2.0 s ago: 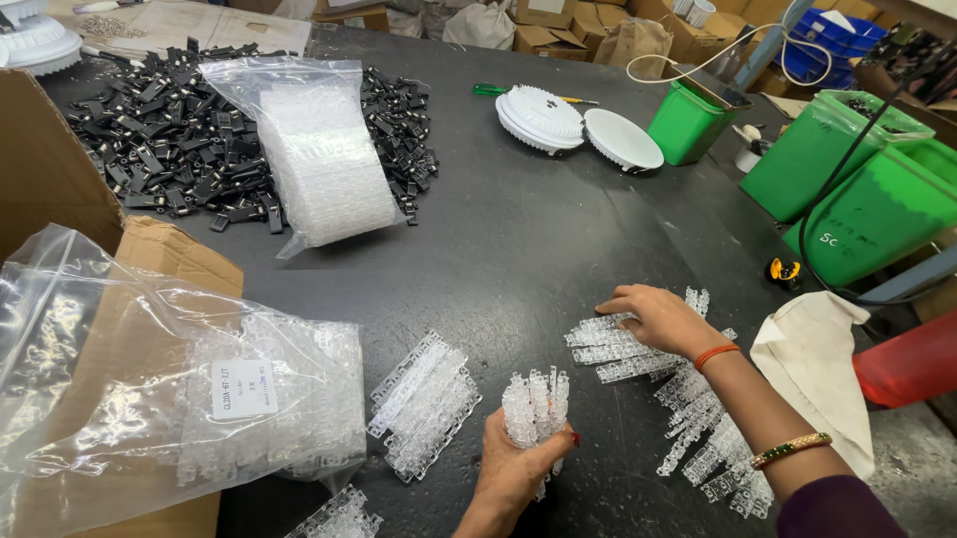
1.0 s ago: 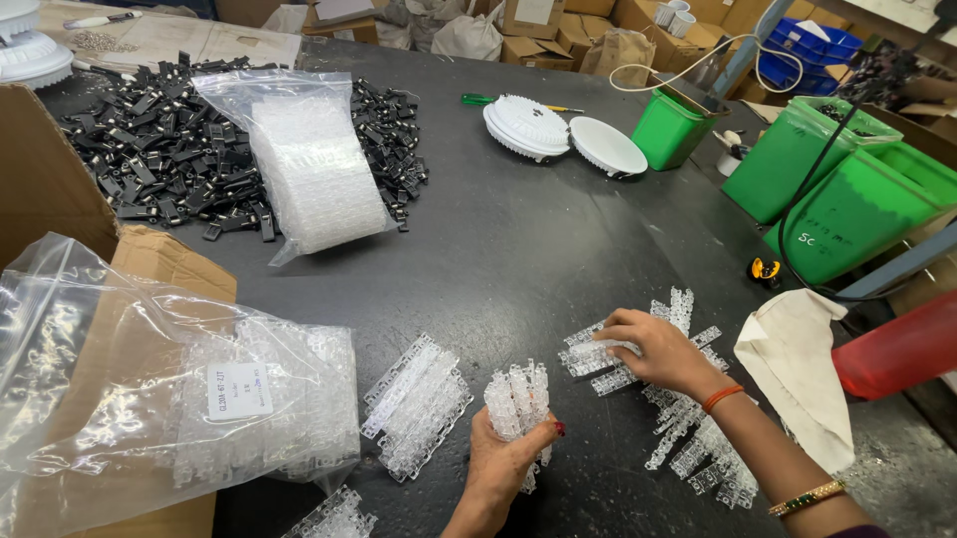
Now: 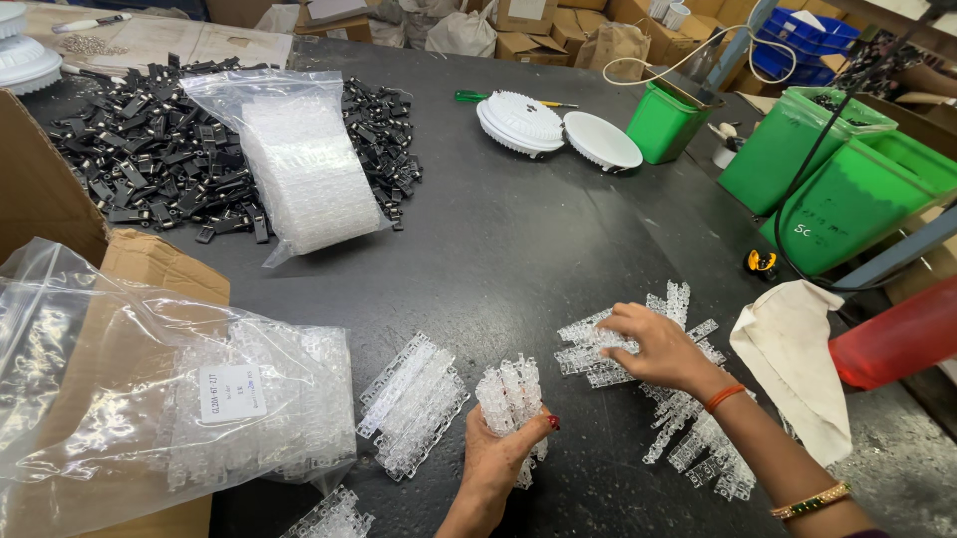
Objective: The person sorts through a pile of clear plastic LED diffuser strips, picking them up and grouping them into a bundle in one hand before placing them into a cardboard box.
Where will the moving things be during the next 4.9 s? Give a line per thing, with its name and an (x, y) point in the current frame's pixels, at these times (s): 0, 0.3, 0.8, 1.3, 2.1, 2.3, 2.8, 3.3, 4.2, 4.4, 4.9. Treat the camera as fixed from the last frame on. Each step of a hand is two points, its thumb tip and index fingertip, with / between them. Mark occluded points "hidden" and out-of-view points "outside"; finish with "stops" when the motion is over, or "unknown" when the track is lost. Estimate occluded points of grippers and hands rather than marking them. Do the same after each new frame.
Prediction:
bundle of clear plastic strips: (510, 400) (512, 401) (535, 413) (548, 422) (490, 406) (484, 401) (511, 417) (515, 418) (558, 469) (561, 469) (573, 504)
left hand: (552, 419)/(542, 407) (551, 419)/(540, 407) (584, 436)/(572, 406) (593, 449)/(564, 405) (537, 426)/(500, 405) (534, 420)/(474, 403) (549, 443)/(538, 423) (554, 430)/(543, 413) (610, 511)/(604, 476) (615, 532)/(608, 479) outside/(604, 505)
right hand: (601, 353)/(601, 329) (596, 366)/(602, 348) (604, 385)/(571, 390) (623, 419)/(568, 400) (639, 366)/(633, 358) (653, 373)/(641, 364) (638, 391)/(629, 381) (548, 501)/(567, 457) (587, 528)/(589, 456) (620, 501)/(603, 451) outside/(615, 445)

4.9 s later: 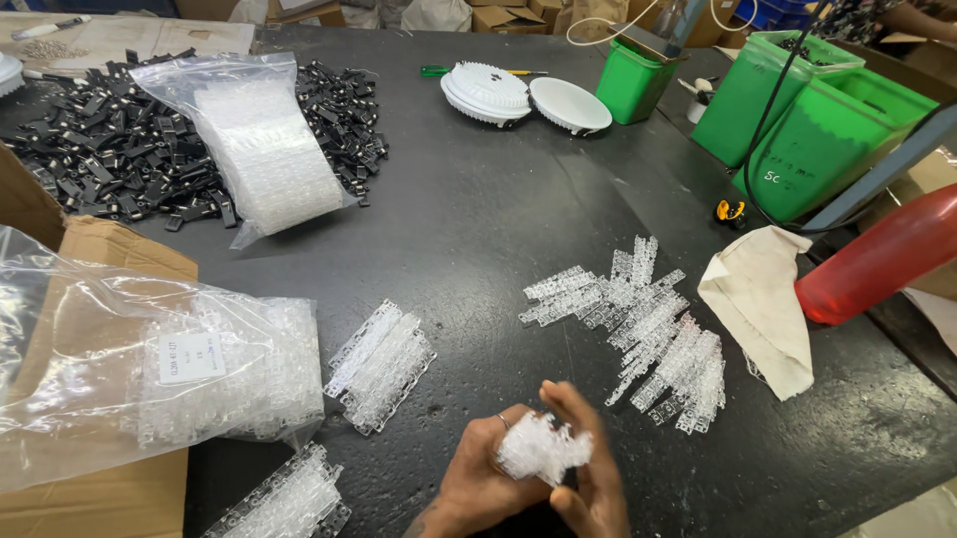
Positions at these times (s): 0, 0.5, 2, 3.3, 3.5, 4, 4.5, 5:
bundle of clear plastic strips: (541, 448) (558, 448) (450, 435) stops
bundle of clear plastic strips: hidden hidden hidden (622, 402) (613, 399) (610, 395) (602, 406) (601, 398)
left hand: (560, 482)/(556, 441) (523, 484)/(518, 401) (662, 472)/(655, 435) (621, 394)/(640, 395) (624, 388)/(627, 397) (612, 383)/(629, 379) (603, 374)/(619, 392) (596, 366)/(623, 366)
right hand: (560, 488)/(564, 385) (538, 441)/(586, 386) (686, 407)/(730, 405) (741, 426)/(746, 420) (746, 401)/(753, 393) (759, 398)/(770, 391) (741, 400)/(749, 408) (711, 404)/(687, 405)

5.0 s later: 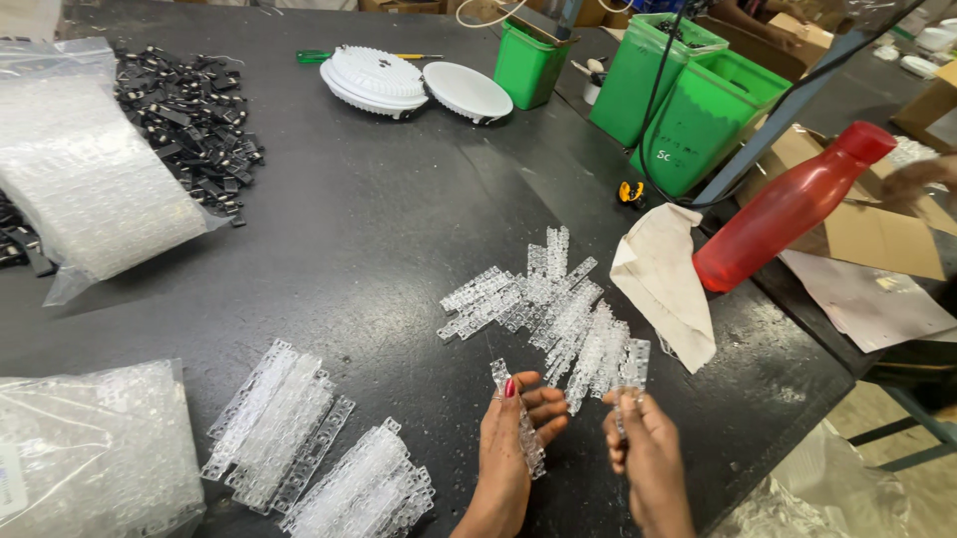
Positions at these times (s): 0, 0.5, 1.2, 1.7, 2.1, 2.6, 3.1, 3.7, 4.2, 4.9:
bundle of clear plastic strips: (517, 417) (492, 392) (498, 400) (526, 400) (549, 414) (500, 400) (529, 403) (542, 409) (521, 401) (497, 395)
left hand: (509, 385)/(537, 377) (518, 391)/(521, 386) (551, 398)/(544, 388) (556, 400)/(557, 396) (563, 414)/(564, 408) (548, 397)/(539, 397) (562, 406)/(567, 410) (567, 414)/(567, 406) (553, 400)/(556, 398) (534, 399)/(520, 379)
right hand: (622, 401)/(601, 404) (574, 379)/(599, 389) (599, 410)/(585, 391) (587, 412)/(584, 402) (617, 388)/(637, 388) (624, 410)/(613, 391) (596, 413)/(592, 399) (637, 394)/(657, 386) (645, 415)/(656, 399) (565, 372)/(572, 384)

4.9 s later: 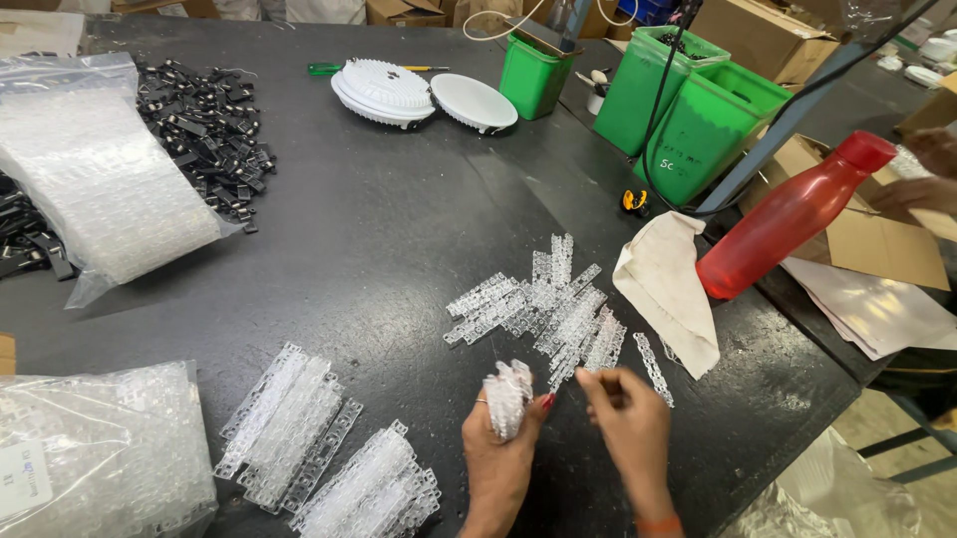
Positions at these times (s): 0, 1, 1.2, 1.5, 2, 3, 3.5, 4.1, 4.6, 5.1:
bundle of clear plastic strips: (507, 399) (505, 404) (501, 403) (510, 402) (516, 404) (493, 396) (509, 394) (494, 391) stops
clear plastic strip: (653, 369) (653, 369) (653, 369) (653, 369) (653, 369) (653, 369) (653, 369) (652, 350) (653, 370) hidden
left hand: (544, 403)/(529, 383) (543, 397)/(529, 386) (546, 397)/(525, 386) (549, 404)/(523, 372) (559, 415)/(555, 398) (536, 396)/(519, 381) (545, 403)/(530, 381) (528, 395)/(519, 384) (525, 389)/(499, 382) (531, 399)/(500, 383)
right hand: (574, 377)/(581, 389) (612, 439)/(604, 425) (586, 451)/(579, 437) (568, 427)/(575, 415) (594, 417)/(596, 414) (608, 412)/(596, 391) (626, 374)/(670, 365) (668, 382)/(668, 357) (653, 390)/(665, 386) (544, 429)/(540, 405)

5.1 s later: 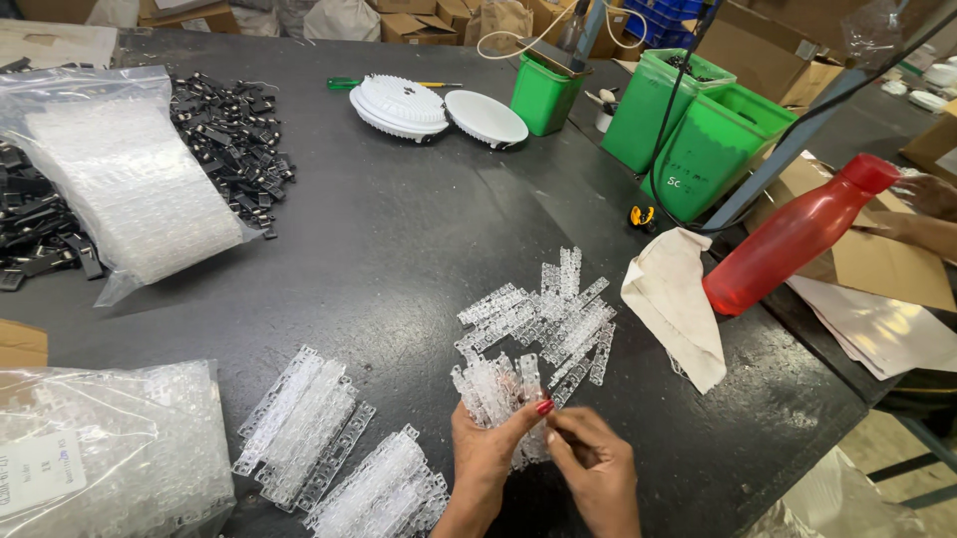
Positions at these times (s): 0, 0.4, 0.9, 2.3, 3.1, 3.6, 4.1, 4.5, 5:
bundle of clear plastic strips: (499, 398) (548, 409) (486, 391) (542, 406) (507, 389) (515, 398) (484, 275) (335, 256) (323, 268)
left hand: (537, 405)/(506, 389) (552, 432)/(549, 413) (519, 393)/(512, 383) (559, 429)/(547, 403) (542, 405)/(527, 391) (553, 411)/(538, 391) (506, 298)/(475, 263) (333, 286)/(319, 240) (355, 309)/(309, 222)
right hand: (549, 435)/(546, 412) (579, 363)/(569, 350) (622, 317)/(622, 307) (626, 358)/(638, 349) (641, 377)/(661, 370) (563, 426)/(559, 407) (568, 414)/(567, 384) (520, 424)/(528, 405) (522, 429)/(528, 415)

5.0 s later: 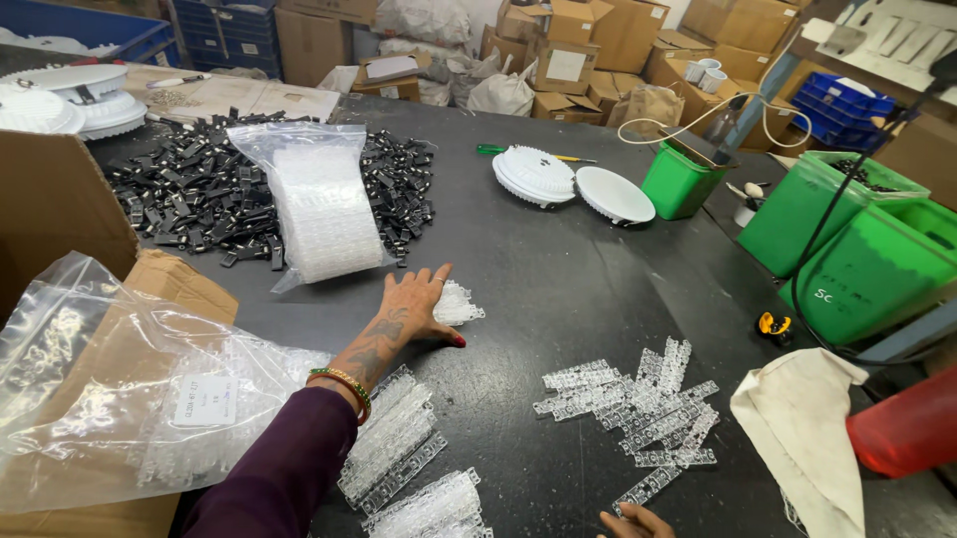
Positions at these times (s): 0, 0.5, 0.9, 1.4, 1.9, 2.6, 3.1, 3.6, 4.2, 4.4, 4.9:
small bunch of clear plastic strips: hidden hidden hidden (735, 470) (721, 504) (744, 535) outside outside outside outside (596, 518)
clear plastic strip: (646, 487) (646, 487) (646, 487) (646, 487) (671, 530) (672, 528) (671, 516) (662, 461) hidden hidden hidden
left hand: (464, 349)/(445, 265) (468, 357)/(447, 276) (462, 358)/(443, 274) (665, 456)/(663, 427) outside outside outside (616, 530)/outside (600, 519)/(617, 523) (585, 503)/(601, 498) outside/(629, 522)
right hand: (599, 524)/(609, 510) (643, 519)/(657, 508) (680, 515)/(685, 491) (692, 519)/(669, 471) (720, 530)/(723, 502) outside/(754, 527) outside/(677, 534) (687, 476)/(676, 452) (686, 453)/(678, 423) (668, 488)/(663, 450) (734, 479)/(699, 426)

